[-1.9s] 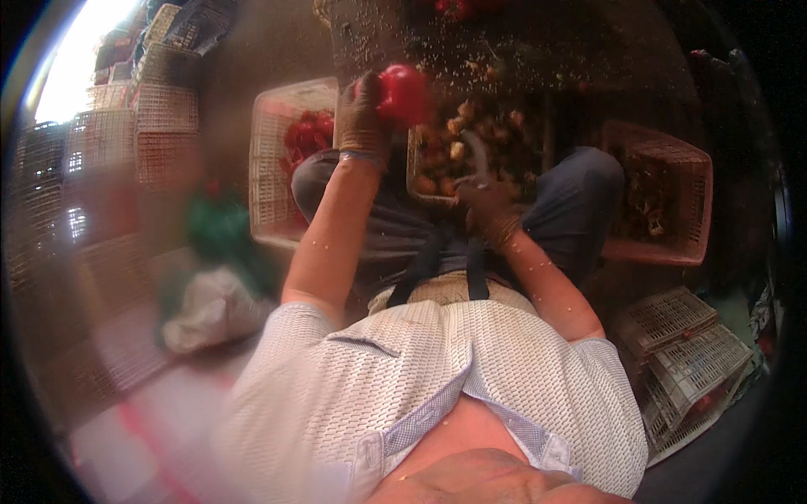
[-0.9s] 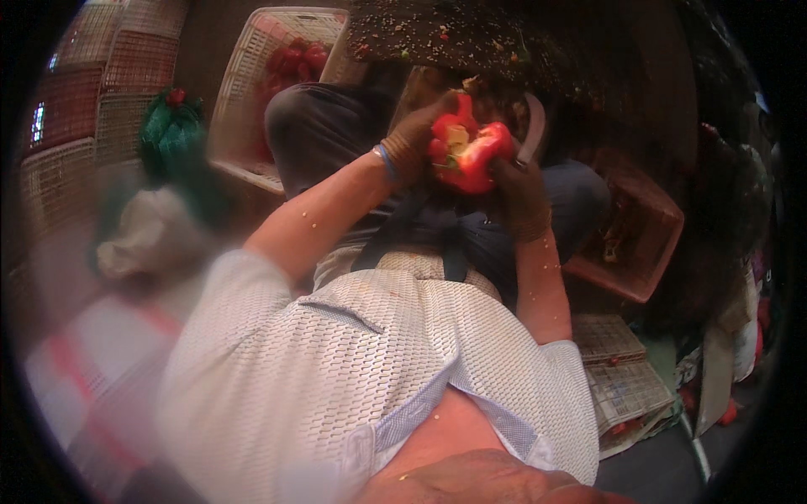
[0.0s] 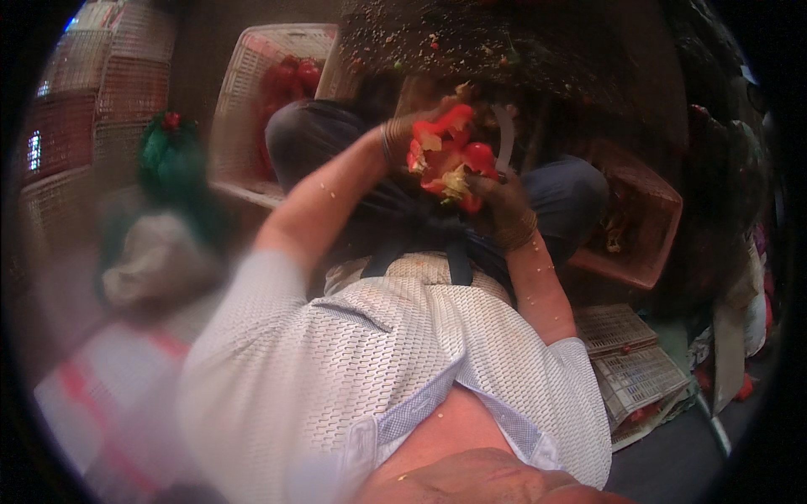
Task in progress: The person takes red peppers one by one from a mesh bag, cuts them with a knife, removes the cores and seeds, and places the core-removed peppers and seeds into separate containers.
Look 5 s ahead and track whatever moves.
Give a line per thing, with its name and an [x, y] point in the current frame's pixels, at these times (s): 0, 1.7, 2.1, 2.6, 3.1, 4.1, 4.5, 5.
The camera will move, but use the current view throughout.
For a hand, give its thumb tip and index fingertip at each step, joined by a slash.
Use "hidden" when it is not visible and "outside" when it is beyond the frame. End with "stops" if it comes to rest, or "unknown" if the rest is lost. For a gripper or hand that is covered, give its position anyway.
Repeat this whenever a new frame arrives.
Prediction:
curved knife: [506, 145] [517, 141] [518, 126] [487, 124] [488, 129] [484, 144] [446, 147] [527, 159]
red bell pepper: [451, 156] [468, 168] [469, 159] hidden hidden hidden hidden hidden
red bell pepper: hidden hidden hidden hidden outside [465, 103] outside [481, 132]
left hand: [448, 104]/[481, 122] [452, 108]/[459, 98] [450, 187]/[464, 153] [302, 66]/outside outside [475, 140]/[452, 61] outside [489, 163]/[454, 85]
right hand: [469, 175]/[458, 164] [481, 157]/[472, 153] [484, 140]/[459, 129] [466, 139]/[451, 134] [465, 135]/[456, 137] [463, 146]/[457, 142] [442, 151]/[443, 145] [481, 175]/[515, 128]

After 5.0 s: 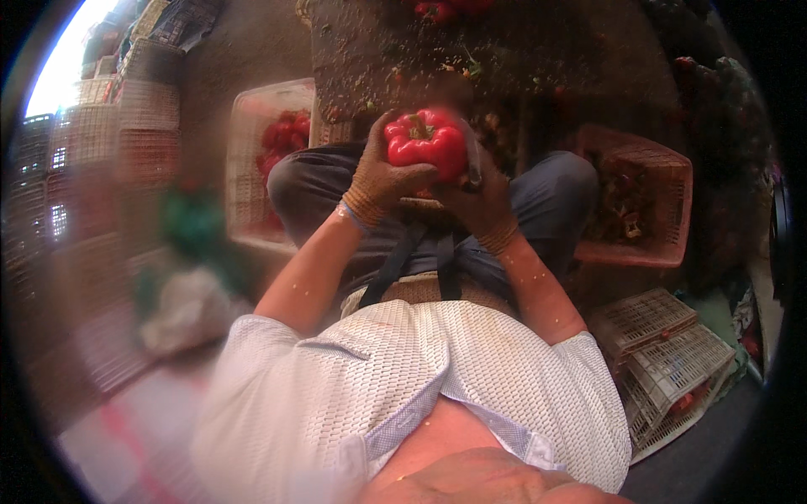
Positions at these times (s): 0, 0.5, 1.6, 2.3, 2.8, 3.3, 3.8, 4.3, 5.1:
curved knife: [473, 157] [479, 221] [481, 137] [425, 143] [490, 135] [439, 117] [448, 135] [445, 134] [450, 138]
red bell pepper: [426, 145] [431, 225] [441, 172] [389, 121] [447, 157] [415, 136] hidden hidden hidden
red bell pepper: outside outside outside outside outside outside outside outside [372, 94]
left hand: [436, 170]/[400, 111] [429, 263]/[412, 187] [241, 172]/[229, 165] [372, 129]/[397, 127] [416, 193]/[422, 149] [394, 129]/[398, 120] [257, 100]/[240, 67] [352, 1]/outside [334, 69]/[362, 69]
right hand: [430, 183]/[457, 132] [433, 258]/[445, 201] [442, 190]/[452, 157] [388, 151]/[405, 107] [450, 174]/[460, 155] [412, 161]/[433, 109] [420, 156]/[424, 149] [419, 145]/[421, 146] [431, 155]/[438, 139]

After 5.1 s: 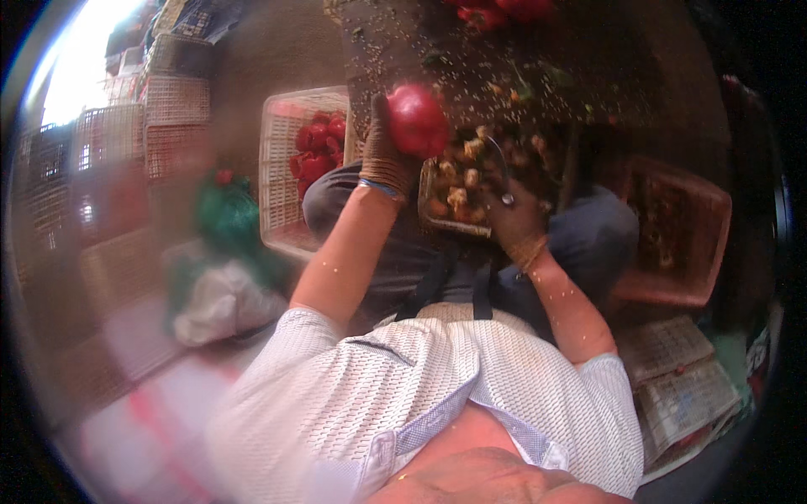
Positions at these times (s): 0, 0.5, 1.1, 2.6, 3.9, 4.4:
curved knife: [501, 174] [499, 196] [477, 207] [503, 183] [528, 210] [529, 227]
red bell pepper: [416, 121] [469, 179] [435, 209] [464, 178] [485, 227] [484, 262]
left hand: [373, 93]/[404, 90] [443, 150]/[459, 146] [418, 200]/[420, 180] [474, 188]/[444, 140] [480, 237]/[478, 203] [470, 268]/[476, 249]
right hand: [479, 194]/[487, 173] [484, 200]/[493, 182] [467, 210]/[474, 186] [479, 200]/[477, 184] [491, 247]/[514, 178] [498, 272]/[498, 229]

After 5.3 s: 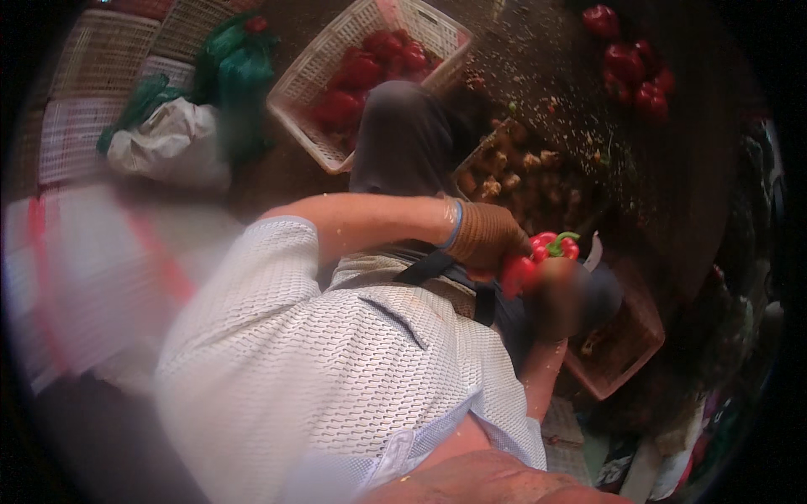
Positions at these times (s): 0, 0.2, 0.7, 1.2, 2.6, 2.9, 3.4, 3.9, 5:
curved knife: [593, 255] [574, 239] [589, 217] hidden [592, 243] [608, 240] [588, 234] [607, 244] [506, 179]
red bell pepper: [540, 258] [519, 249] [533, 206] [543, 197] [544, 216] [556, 201] [543, 214] [567, 212] [494, 147]
left hand: [496, 268]/[515, 264] [436, 204]/[460, 202] [473, 158]/[471, 124] [535, 129]/[553, 146] [510, 232]/[539, 213] [532, 214]/[537, 171] [542, 223]/[539, 207] [556, 192]/[556, 183] [475, 129]/[503, 131]
right hand: [546, 270]/[555, 248] [535, 259]/[537, 238] [522, 221]/[554, 198] [521, 210]/[582, 183] [547, 220]/[562, 214] [558, 222]/[569, 212] [539, 224]/[551, 214] [569, 229]/[571, 221] [480, 182]/[515, 146]

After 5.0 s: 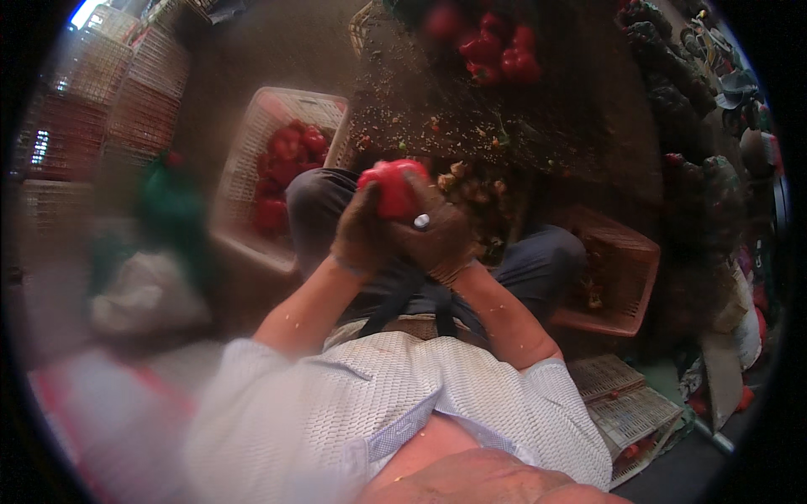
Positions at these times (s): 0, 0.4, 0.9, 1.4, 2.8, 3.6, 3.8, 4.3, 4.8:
curved knife: [417, 208] [424, 194] [460, 194] [473, 191] [469, 223] [499, 228] [497, 226] [503, 216] [525, 169]
red bell pepper: [395, 188] [262, 188] hidden hidden hidden hidden hidden hidden hidden
red bell pepper: [441, 21] [441, 21] [460, 29] [450, 42] [428, 185] [466, 234] [461, 230] [433, 237] [457, 202]
left hand: [369, 182]/[399, 171] [267, 184]/[251, 171] [447, 47]/[457, 19] [443, 68]/[438, 38] [403, 146]/[407, 149] [468, 227]/[450, 190] [433, 185]/[448, 185] [430, 186]/[455, 204] [256, 207]/[286, 200]
right hand: [398, 222]/[412, 177] [406, 214]/[412, 187] [436, 200]/[437, 196] [447, 196]/[452, 191] [439, 244]/[450, 213] [447, 252]/[480, 203] [444, 248]/[471, 204] [426, 273]/[431, 247] [479, 205]/[462, 184]

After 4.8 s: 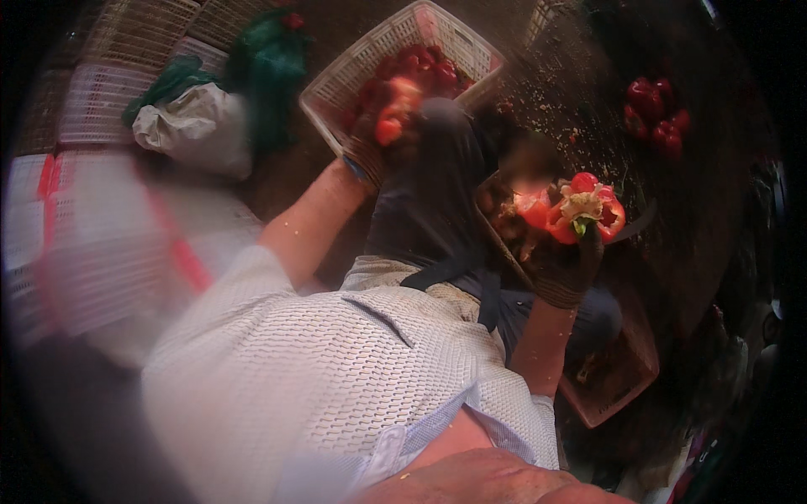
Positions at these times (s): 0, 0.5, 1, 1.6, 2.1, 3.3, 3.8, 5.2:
curved knife: [634, 224] [611, 217] [594, 243] [605, 253] [631, 283] [575, 221] [563, 214] [524, 212]
red bell pepper: [574, 210] [550, 209] [561, 235] [575, 250] [593, 269] hidden hidden hidden
large red bell pepper: [657, 102] [657, 102] [657, 102] [657, 102] [657, 102] [657, 102] [645, 105] [602, 161]
left hand: [380, 94]/[413, 106] [479, 149]/[500, 119] [526, 241]/[553, 233] [558, 254]/[570, 245] [595, 222]/[601, 206] [617, 101]/[605, 80] [633, 90]/[629, 86] [581, 103]/[586, 121]
right hand: [584, 226]/[575, 199] [535, 227]/[555, 207] [557, 239]/[555, 222] [576, 253]/[581, 231] [607, 279]/[593, 260] [557, 212]/[566, 204] [549, 207]/[539, 202] [512, 219]/[516, 213]

